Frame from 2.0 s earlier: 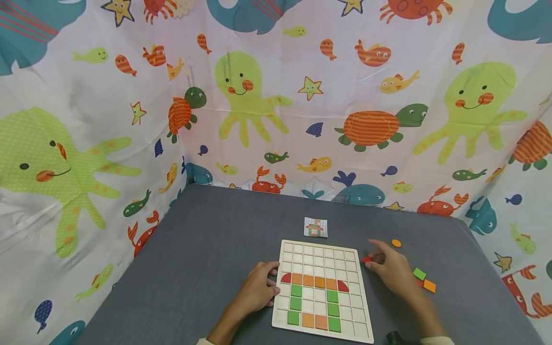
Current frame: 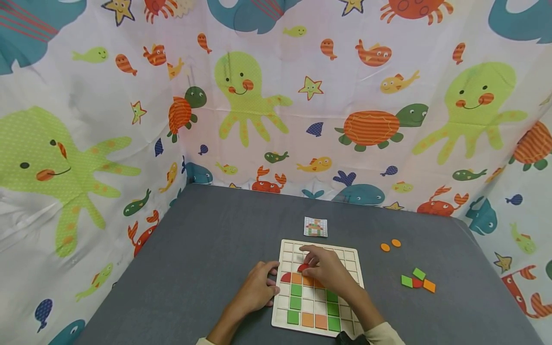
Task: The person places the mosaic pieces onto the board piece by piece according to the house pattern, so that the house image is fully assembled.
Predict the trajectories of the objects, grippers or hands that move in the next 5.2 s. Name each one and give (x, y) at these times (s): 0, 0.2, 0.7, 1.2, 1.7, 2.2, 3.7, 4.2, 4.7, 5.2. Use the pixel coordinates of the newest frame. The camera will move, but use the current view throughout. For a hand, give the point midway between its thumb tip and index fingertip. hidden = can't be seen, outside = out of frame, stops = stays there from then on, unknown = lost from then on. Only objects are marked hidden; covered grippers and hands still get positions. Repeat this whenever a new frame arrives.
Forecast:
right hand: (302, 259) (300, 259) (298, 259) (297, 261) (301, 259) (327, 256) (394, 265) (406, 270) stops

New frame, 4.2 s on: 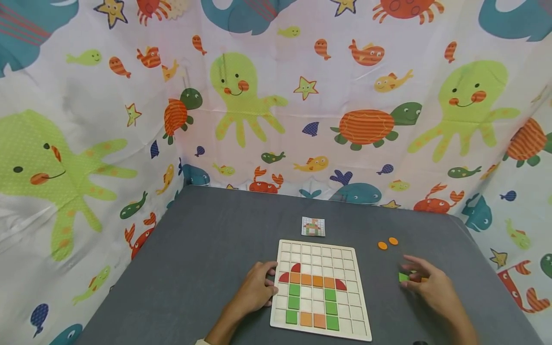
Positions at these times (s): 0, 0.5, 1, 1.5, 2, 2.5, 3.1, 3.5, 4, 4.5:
green square tile: (403, 278) (404, 280) (402, 278) (388, 272) (370, 270) (350, 268) (331, 268) (319, 269) (311, 269) (308, 270)
right hand: (403, 268) (405, 272) (405, 268) (391, 263) (372, 260) (353, 259) (332, 258) (322, 259) (313, 259) (308, 259)

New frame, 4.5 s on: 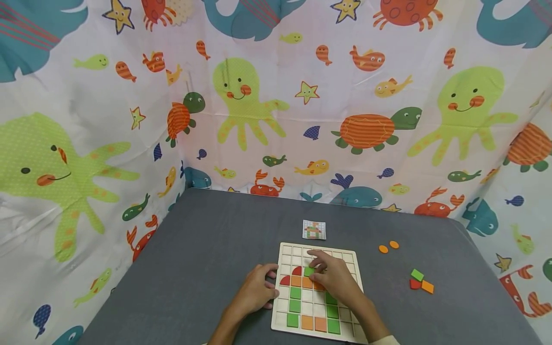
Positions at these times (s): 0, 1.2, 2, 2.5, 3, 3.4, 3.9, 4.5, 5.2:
green square tile: (417, 275) (417, 275) (417, 275) (417, 275) (417, 274) (410, 273) (404, 269) (380, 263) (352, 263)
right hand: (309, 262) (347, 254) (389, 255) (407, 260) (413, 266) (414, 266) (407, 263) (382, 257) (354, 257)

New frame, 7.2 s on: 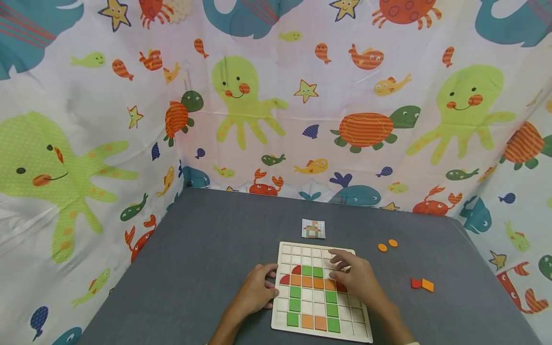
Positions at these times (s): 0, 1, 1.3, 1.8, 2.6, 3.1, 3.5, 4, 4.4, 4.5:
red quarter-circle tile: (416, 283) hidden hidden (417, 282) (414, 279) (394, 274) (375, 270) (355, 268) (341, 270) (340, 270)
right hand: (330, 260) (387, 264) (401, 269) (412, 275) (414, 271) (395, 266) (375, 262) (355, 260) (340, 261) (339, 261)

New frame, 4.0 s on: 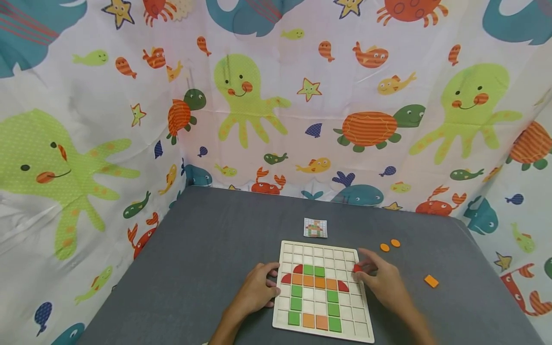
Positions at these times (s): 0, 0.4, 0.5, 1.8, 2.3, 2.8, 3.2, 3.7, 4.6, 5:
red quarter-circle tile: (357, 268) (343, 270) (342, 269) (330, 273) stops
right hand: (357, 260) (342, 261) (341, 261) (334, 260) (362, 253) (391, 254) (411, 259) (424, 269) (436, 279) (431, 272)

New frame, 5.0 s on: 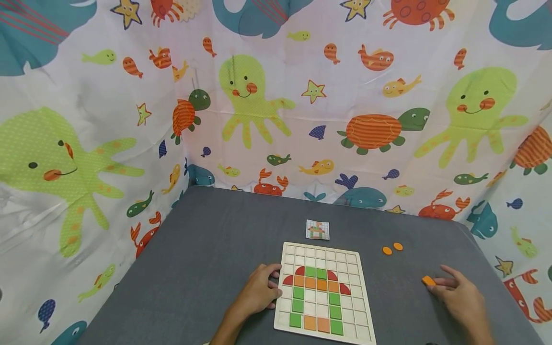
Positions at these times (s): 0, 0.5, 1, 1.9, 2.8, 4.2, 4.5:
orange square tile: (429, 281) (400, 270) (373, 265) (333, 264) (322, 262) stops
right hand: (434, 276) (406, 263) (375, 258) (336, 254) (324, 252) (362, 245) (371, 245)

